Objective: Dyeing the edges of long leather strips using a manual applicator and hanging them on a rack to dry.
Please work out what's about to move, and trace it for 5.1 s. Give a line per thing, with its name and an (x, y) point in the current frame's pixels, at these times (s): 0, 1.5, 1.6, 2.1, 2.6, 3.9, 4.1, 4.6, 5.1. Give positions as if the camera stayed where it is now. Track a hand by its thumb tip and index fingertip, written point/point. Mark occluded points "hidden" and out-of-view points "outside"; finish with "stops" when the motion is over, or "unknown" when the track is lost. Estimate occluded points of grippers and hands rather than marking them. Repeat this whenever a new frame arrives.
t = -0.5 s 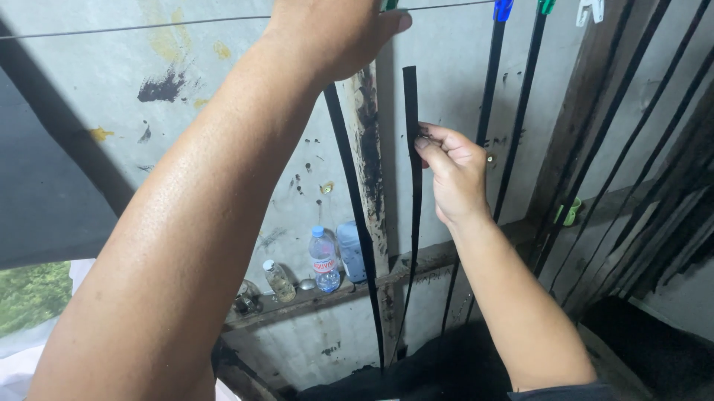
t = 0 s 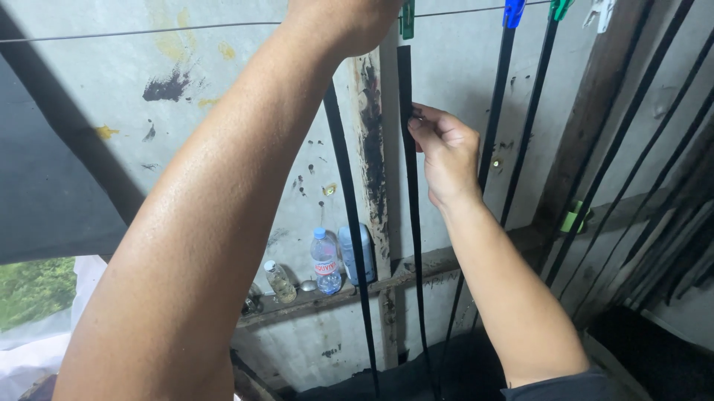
long black leather strip: (415, 223) (90, 348) stops
long black leather strip: (354, 223) (345, 190) (339, 190) (314, 221) (303, 302) outside outside outside outside
blue clothespin: hidden (325, 23) (323, 25) (316, 25) (310, 52) hidden hidden hidden hidden
right hand: (413, 124)/(412, 105) outside outside (317, 10)/outside (288, 184)/(284, 171) (225, 368)/(228, 331) outside/(193, 384) outside outside

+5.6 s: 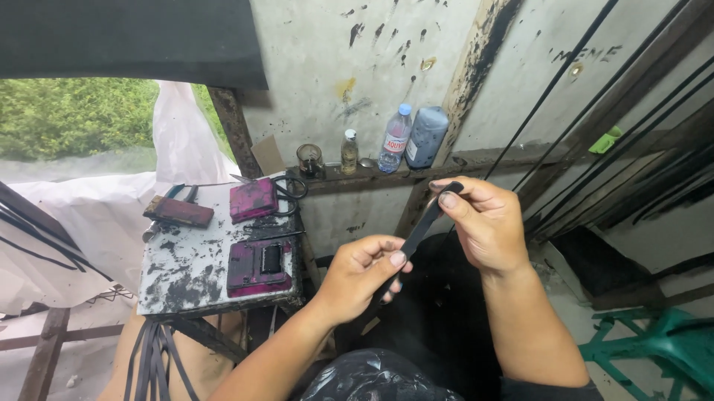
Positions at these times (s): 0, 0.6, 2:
long black leather strip: (402, 258) (278, 291) (174, 259)
left hand: (400, 257)/(407, 250) (228, 339)/(229, 306) (117, 268)/(120, 262)
right hand: (445, 197)/(439, 185) (405, 205)/(410, 184) (263, 248)/(261, 247)

